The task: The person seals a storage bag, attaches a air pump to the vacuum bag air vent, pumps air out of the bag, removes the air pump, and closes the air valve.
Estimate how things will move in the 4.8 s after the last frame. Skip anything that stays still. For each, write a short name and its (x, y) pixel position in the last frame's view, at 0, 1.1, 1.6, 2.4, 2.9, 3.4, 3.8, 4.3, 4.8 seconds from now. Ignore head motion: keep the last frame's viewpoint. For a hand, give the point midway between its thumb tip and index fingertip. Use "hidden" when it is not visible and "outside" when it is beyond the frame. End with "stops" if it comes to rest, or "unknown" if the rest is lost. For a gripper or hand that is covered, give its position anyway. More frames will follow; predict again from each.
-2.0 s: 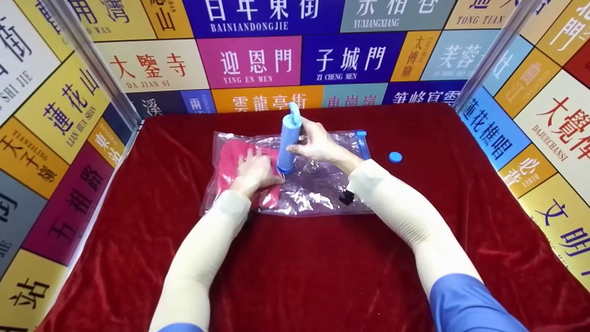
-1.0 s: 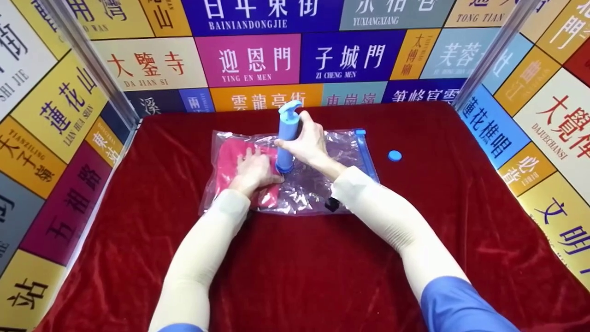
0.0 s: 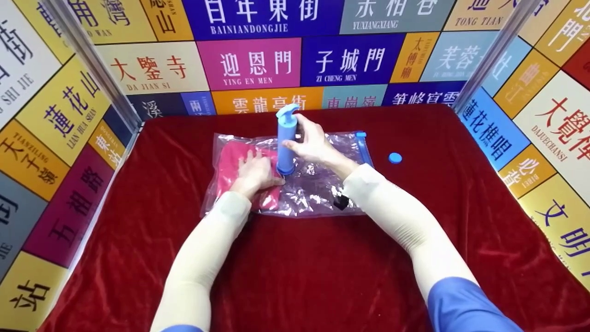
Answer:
left hand: (283, 168) (283, 168) (281, 167) (283, 167) (282, 167) (291, 154) (298, 137) stops
right hand: (290, 129) (290, 127) (288, 128) (293, 128) (291, 129) (288, 127) (286, 124) (290, 118) (290, 115)

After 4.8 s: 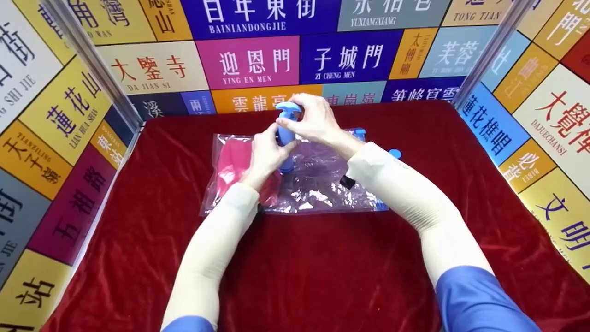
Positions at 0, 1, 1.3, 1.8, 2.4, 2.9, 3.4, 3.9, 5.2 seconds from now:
right hand: (289, 112) (286, 97) (289, 81) (291, 58) (291, 39) (290, 38) (290, 40) (286, 68) (282, 109)

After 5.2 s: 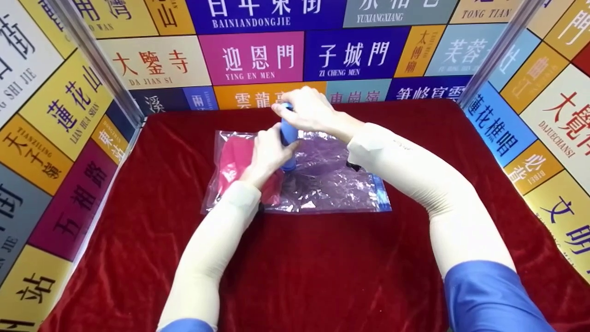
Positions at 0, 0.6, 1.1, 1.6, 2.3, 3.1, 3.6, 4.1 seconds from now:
right hand: (286, 107) (288, 107) (289, 106) (297, 80) (306, 37) (307, 37) (299, 55) (296, 80)

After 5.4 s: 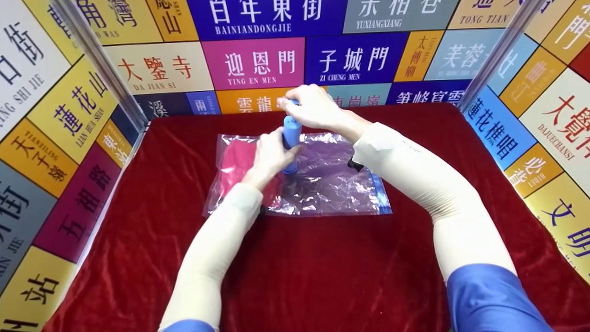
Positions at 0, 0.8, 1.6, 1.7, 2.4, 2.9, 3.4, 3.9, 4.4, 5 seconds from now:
right hand: (292, 104) (290, 112) (296, 72) (296, 68) (299, 41) (298, 43) (294, 56) (295, 74) (294, 94) (290, 107)

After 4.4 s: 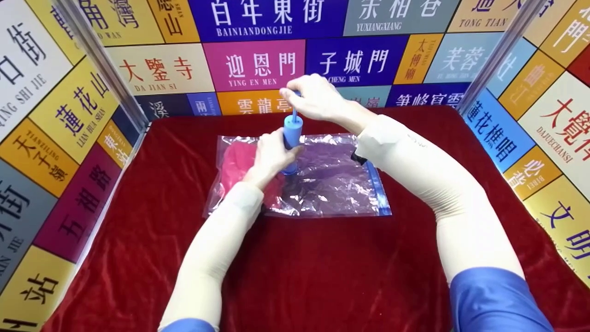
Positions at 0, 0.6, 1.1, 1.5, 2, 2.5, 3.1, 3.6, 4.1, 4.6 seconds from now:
right hand: (294, 96) (290, 108) (294, 94) (308, 44) (308, 37) (301, 47) (293, 82) (291, 103) (290, 100) (301, 46)

